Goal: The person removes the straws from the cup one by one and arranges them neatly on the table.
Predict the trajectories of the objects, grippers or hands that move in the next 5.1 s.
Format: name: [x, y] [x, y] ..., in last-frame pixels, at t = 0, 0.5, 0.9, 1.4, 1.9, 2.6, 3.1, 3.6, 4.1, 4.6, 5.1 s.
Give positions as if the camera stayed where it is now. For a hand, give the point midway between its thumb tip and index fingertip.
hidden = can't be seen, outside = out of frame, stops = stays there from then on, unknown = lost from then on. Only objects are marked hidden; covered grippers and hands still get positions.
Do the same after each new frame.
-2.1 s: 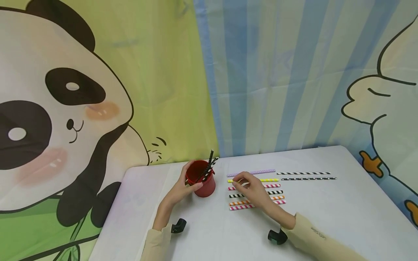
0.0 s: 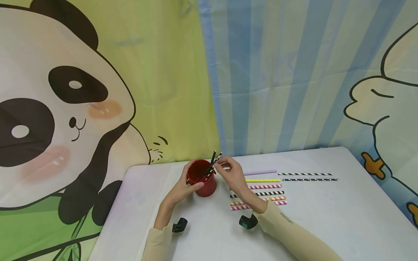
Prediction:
black and white striped straw: [212, 167] [215, 163] [219, 162] [221, 160] [225, 156] [240, 160] [243, 161] [253, 172] [264, 179] [272, 183] [285, 185]
right hand: [214, 165] [217, 161] [221, 159] [226, 156] [230, 152] [238, 153] [238, 159] [241, 174] [249, 181] [257, 185] [269, 186]

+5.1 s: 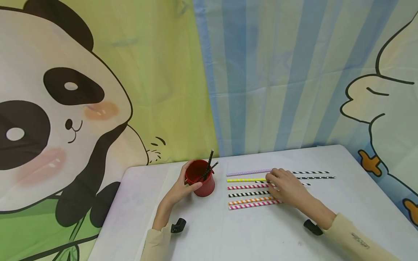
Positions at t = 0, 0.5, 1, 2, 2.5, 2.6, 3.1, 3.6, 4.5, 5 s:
black and white striped straw: [283, 183] [297, 182] [307, 183] stops
right hand: [268, 185] [282, 184] [292, 185] [293, 187] [292, 185] [292, 185] [287, 182] [278, 180] [258, 181] [248, 177]

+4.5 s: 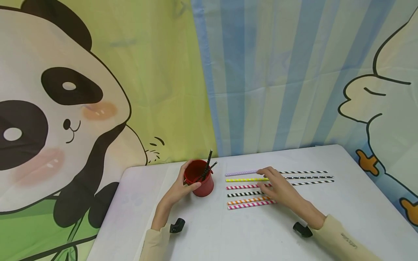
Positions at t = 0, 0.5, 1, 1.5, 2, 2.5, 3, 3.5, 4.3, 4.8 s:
right hand: [256, 180] [247, 177] [239, 176] [231, 172] [216, 171] [209, 171] [208, 171] [208, 172] [212, 165] [212, 162]

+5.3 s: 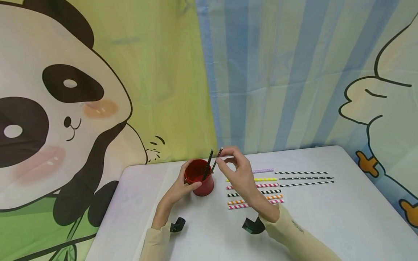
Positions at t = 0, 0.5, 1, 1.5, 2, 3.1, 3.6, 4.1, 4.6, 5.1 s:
black straw with small white pattern: [216, 161] [224, 166] [236, 177] [245, 186] [253, 187] [276, 189] [287, 190] [302, 190] [310, 190] [310, 189]
right hand: [216, 159] [219, 165] [224, 179] [233, 189] [240, 192] [264, 193] [274, 193] [288, 192] [295, 192] [294, 192]

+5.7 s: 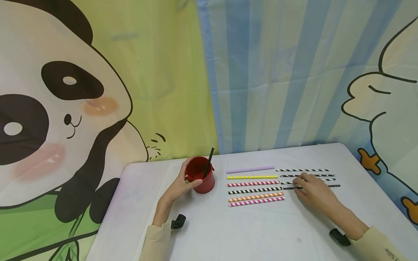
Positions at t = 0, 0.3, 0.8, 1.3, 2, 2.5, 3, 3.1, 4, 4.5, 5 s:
right hand: [294, 188] [293, 187] [285, 185] [276, 184] [260, 184] [249, 182] [239, 181] [238, 180] [218, 168] [209, 164] [207, 163]

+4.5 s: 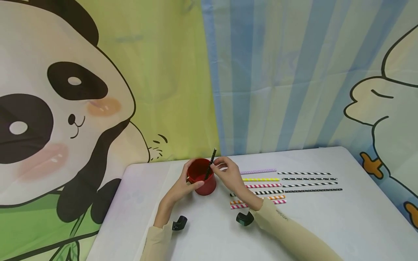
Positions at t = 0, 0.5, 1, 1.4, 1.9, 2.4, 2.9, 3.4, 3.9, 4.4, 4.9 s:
solid black straw: [210, 165] [210, 165] [211, 162] [212, 162] [216, 157] [224, 151] [234, 150] [241, 156] [244, 169] [251, 179] [259, 184]
right hand: [211, 166] [209, 165] [210, 162] [212, 161] [216, 156] [225, 151] [235, 150] [240, 155] [242, 172] [246, 180] [253, 185]

